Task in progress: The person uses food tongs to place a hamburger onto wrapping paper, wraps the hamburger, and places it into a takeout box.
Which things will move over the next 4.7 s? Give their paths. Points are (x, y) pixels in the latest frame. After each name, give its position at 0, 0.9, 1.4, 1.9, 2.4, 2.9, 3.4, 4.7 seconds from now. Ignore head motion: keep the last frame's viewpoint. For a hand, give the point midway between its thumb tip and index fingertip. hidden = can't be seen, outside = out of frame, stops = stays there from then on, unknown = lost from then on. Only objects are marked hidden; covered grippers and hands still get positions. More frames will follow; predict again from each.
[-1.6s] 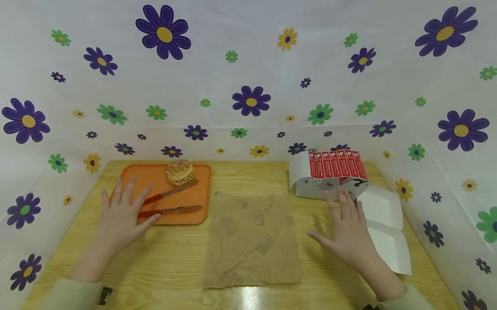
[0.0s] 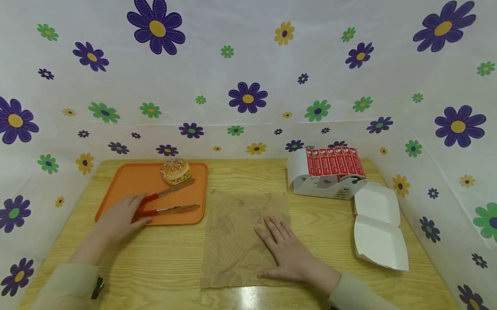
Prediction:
red-handled metal tongs: (158, 204) (154, 200) (147, 183) (144, 179) (142, 182) (144, 184) (144, 186) (157, 198)
sesame seed hamburger: (175, 171) (175, 171) (175, 171) (175, 171) (175, 172) (176, 171) (175, 172) (196, 181)
left hand: (155, 204) (148, 203) (141, 188) (139, 186) (137, 190) (141, 191) (140, 194) (147, 206)

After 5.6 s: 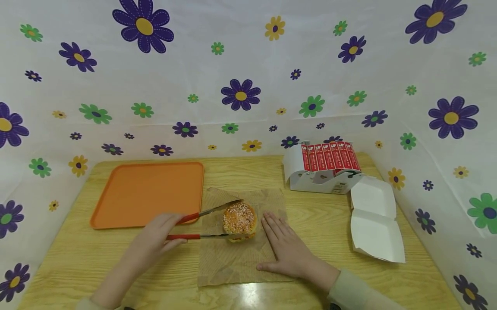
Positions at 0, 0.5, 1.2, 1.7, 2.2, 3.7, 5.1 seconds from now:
red-handled metal tongs: (200, 226) (208, 228) (207, 227) (206, 226) (202, 219) (149, 195) (150, 196)
left hand: (192, 225) (199, 227) (198, 226) (196, 225) (192, 220) (144, 200) (168, 188)

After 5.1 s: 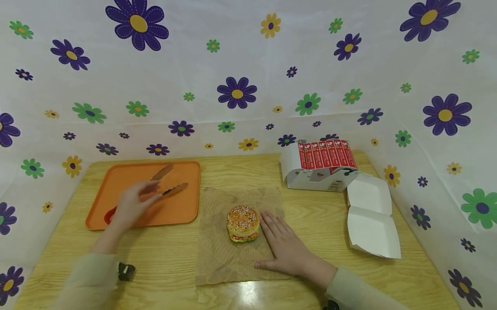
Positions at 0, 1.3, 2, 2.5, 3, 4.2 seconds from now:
left hand: (165, 188) (211, 190) (218, 193) (234, 198) (253, 216) (250, 235)

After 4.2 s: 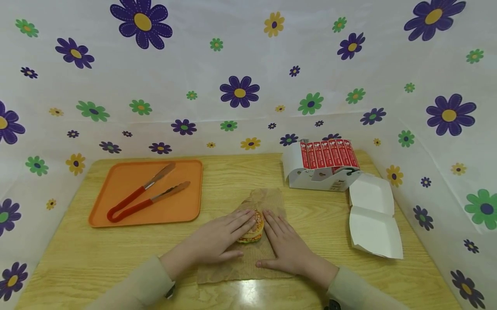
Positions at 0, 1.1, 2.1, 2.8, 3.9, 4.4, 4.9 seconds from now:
brown wrapping paper: (247, 245) (248, 245) (248, 243) (248, 232) stops
left hand: (252, 234) (249, 232) (247, 230) (245, 230) (240, 225) (245, 235) (243, 236)

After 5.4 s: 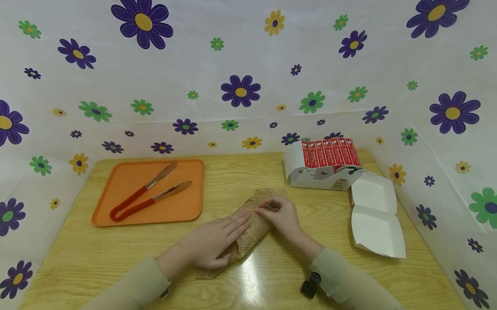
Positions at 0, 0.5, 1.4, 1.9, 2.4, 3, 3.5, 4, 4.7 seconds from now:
right hand: (259, 206) (278, 193) (288, 190) (286, 190) (285, 188) (282, 184) (267, 191) (253, 207) (247, 224)

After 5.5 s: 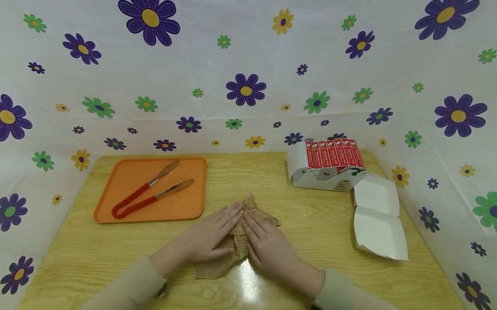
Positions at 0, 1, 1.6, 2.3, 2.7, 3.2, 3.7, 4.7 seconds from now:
left hand: (240, 228) (239, 229) (238, 230) (216, 245) (218, 250) (218, 254) (221, 246) (225, 263)

